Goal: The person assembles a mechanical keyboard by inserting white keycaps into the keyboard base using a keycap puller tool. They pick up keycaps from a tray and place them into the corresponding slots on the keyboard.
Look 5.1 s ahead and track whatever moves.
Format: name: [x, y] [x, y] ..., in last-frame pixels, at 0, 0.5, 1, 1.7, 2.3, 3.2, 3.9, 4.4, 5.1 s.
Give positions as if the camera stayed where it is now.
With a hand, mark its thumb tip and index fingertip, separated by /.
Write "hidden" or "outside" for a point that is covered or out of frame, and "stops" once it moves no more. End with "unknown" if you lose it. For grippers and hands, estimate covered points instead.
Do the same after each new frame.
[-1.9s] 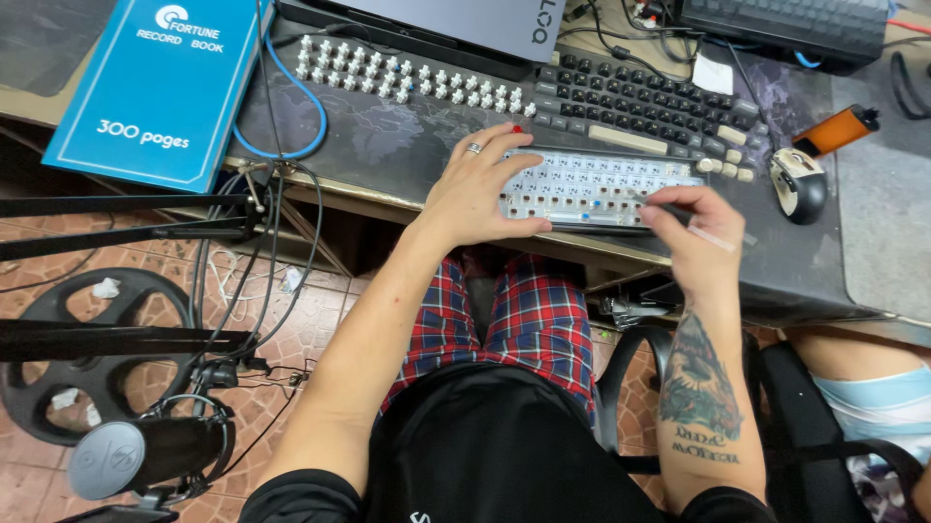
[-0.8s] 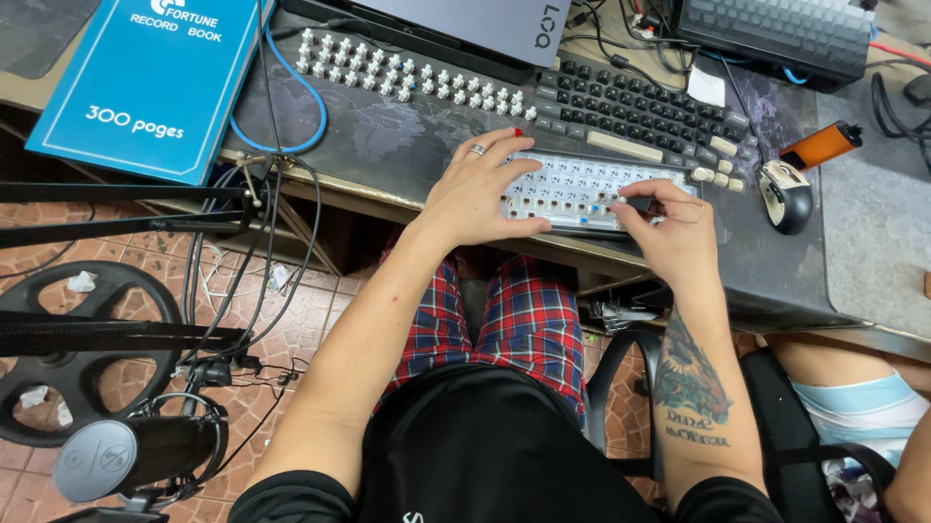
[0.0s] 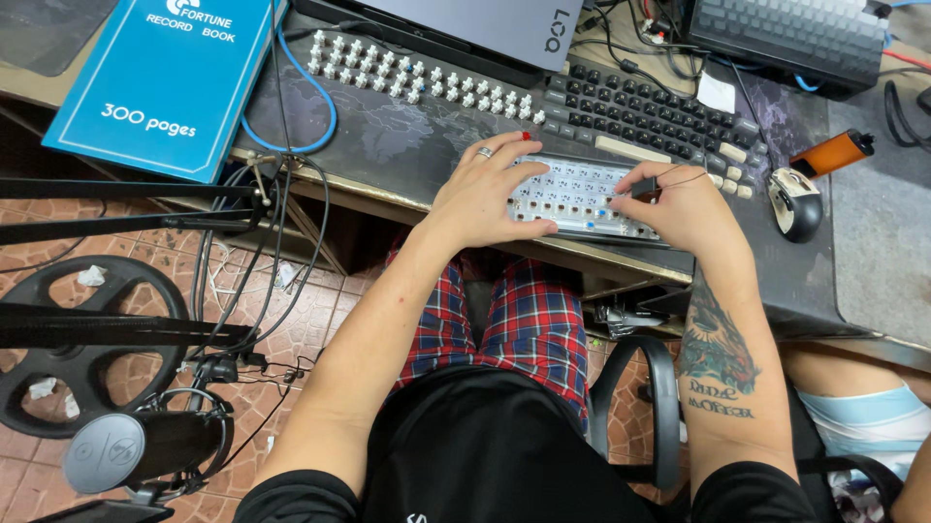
black-handled wire keycap and switch puller: [646, 186] [645, 184] [646, 191] [649, 189] [664, 192] [647, 189] [640, 190] stops

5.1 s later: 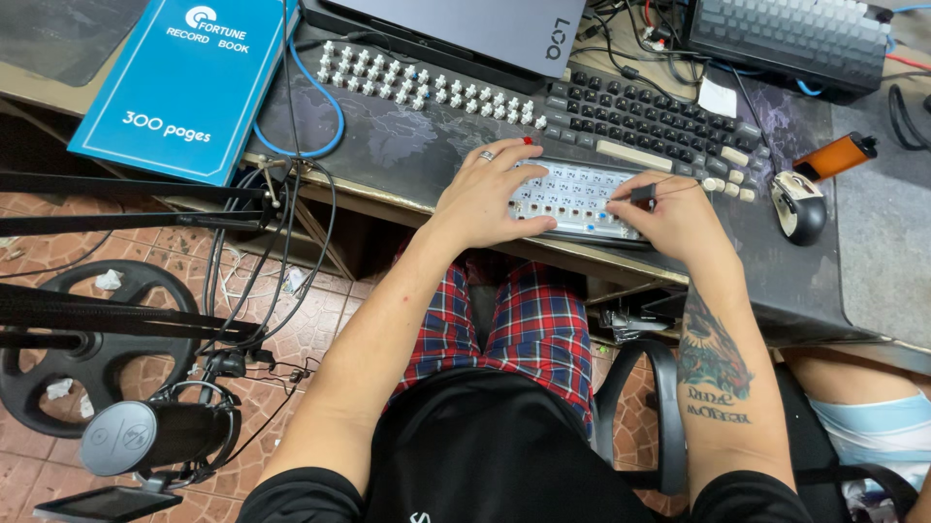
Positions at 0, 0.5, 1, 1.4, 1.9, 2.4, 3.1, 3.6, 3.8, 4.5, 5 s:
black-handled wire keycap and switch puller: [643, 193] [642, 193] [643, 190] [642, 195] [642, 193] [642, 193] [642, 198] [641, 199] [638, 194] [644, 198] [677, 193]
small white and blue key switch: [608, 202] [608, 202] [608, 202] [608, 202] [608, 202] [608, 202] [608, 202] [608, 202] [608, 202] [607, 204] [632, 190]
right hand: [609, 209]/[615, 201] [610, 208]/[615, 198] [612, 209]/[615, 203] [609, 211]/[615, 201] [612, 211]/[617, 201] [610, 211]/[615, 204] [609, 213]/[615, 204] [608, 211]/[614, 201] [607, 211]/[613, 204] [609, 212]/[614, 205] [635, 190]/[638, 184]

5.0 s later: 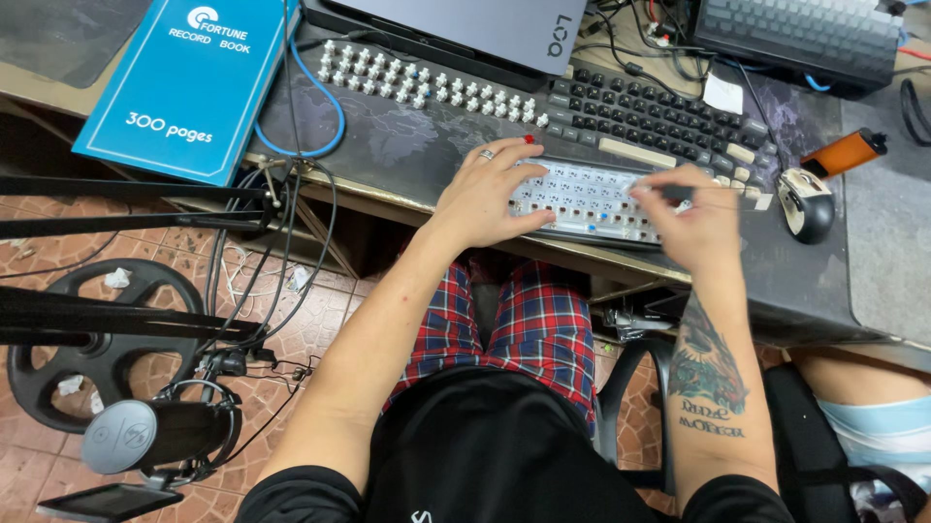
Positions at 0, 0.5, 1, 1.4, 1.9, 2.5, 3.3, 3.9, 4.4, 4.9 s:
black-handled wire keycap and switch puller: [681, 193] [662, 205] [642, 202] [673, 191] [647, 226] [647, 223] [647, 225] [643, 223] stops
small white and blue key switch: [633, 190] [609, 197] [587, 195] hidden hidden hidden hidden hidden hidden hidden
left hand: [548, 218]/[540, 175] [583, 220]/[589, 183] [576, 206]/[579, 190] [534, 173]/[539, 154] [452, 109]/[455, 98] [447, 112]/[454, 93] [465, 119]/[439, 82] [470, 123]/[447, 85] [470, 122]/[442, 73] [486, 127]/[439, 67]
right hand: [638, 190]/[640, 184] [613, 207]/[619, 196] [598, 205]/[597, 193] [645, 185]/[642, 177] [628, 208]/[633, 201] stops

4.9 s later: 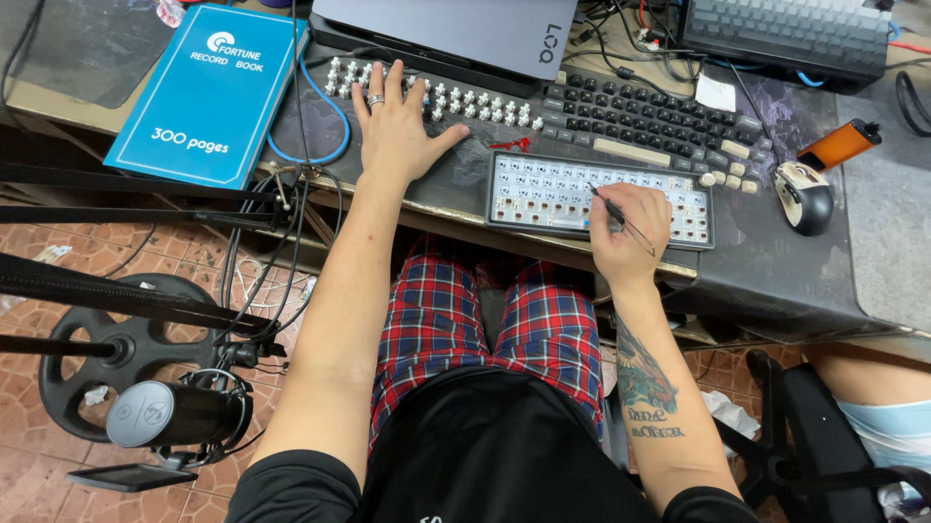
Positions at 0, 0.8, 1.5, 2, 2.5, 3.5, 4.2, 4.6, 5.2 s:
left hand: [465, 133]/[418, 81] [458, 133]/[429, 94] [473, 138]/[433, 84] [473, 140]/[430, 75] [473, 145]/[447, 89] [470, 142]/[431, 68] [474, 150]/[454, 101] [475, 151]/[453, 90] [483, 153]/[455, 94]

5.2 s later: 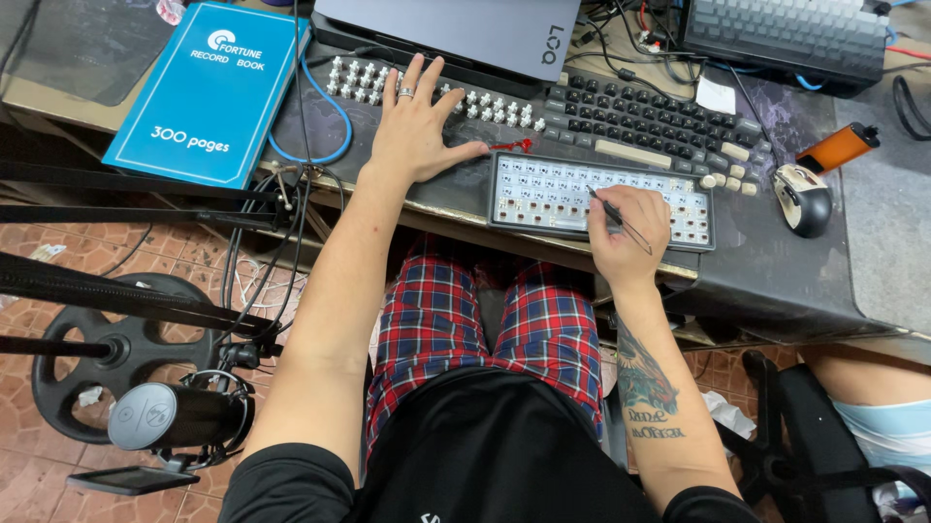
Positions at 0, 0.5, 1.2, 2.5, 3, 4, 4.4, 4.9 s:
left hand: [486, 152]/[458, 93] [485, 153]/[455, 86] [455, 163]/[436, 142] [527, 160]/[495, 109] [527, 162]/[495, 111] [533, 172]/[512, 102] [551, 172]/[520, 120] [541, 171]/[512, 113]

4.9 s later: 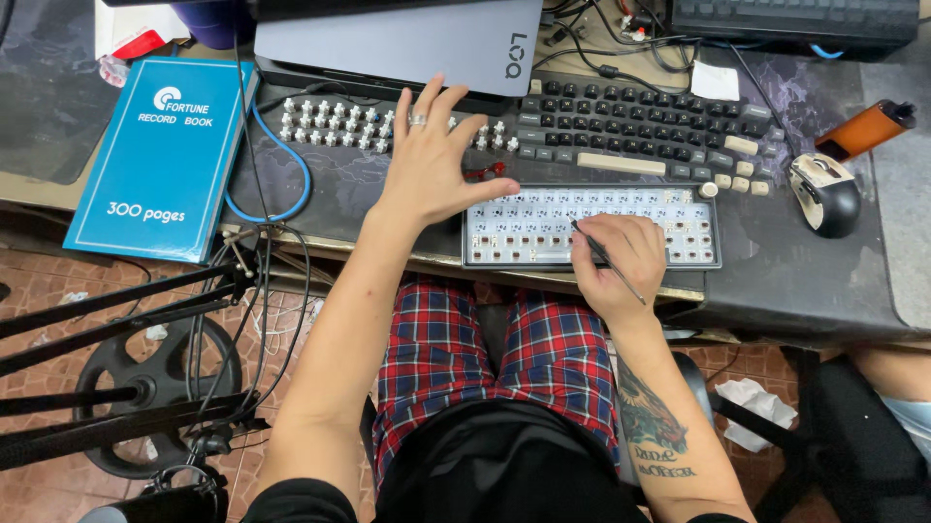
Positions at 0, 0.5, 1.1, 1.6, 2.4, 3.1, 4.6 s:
black-handled wire keycap and switch puller: [598, 250] [597, 252] [599, 250] [599, 250] [596, 248] [598, 246] [690, 235]
left hand: [518, 197]/[482, 130] [525, 200]/[493, 139] [535, 190]/[494, 131] [533, 190]/[494, 129] [508, 272]/[485, 185] [506, 272]/[483, 185] [505, 277]/[485, 171]
right hand: [580, 236]/[583, 229] [579, 236]/[582, 229] [580, 235]/[583, 228] [580, 235]/[583, 228] [577, 232]/[579, 227] [577, 231]/[580, 226] [652, 225]/[653, 218]

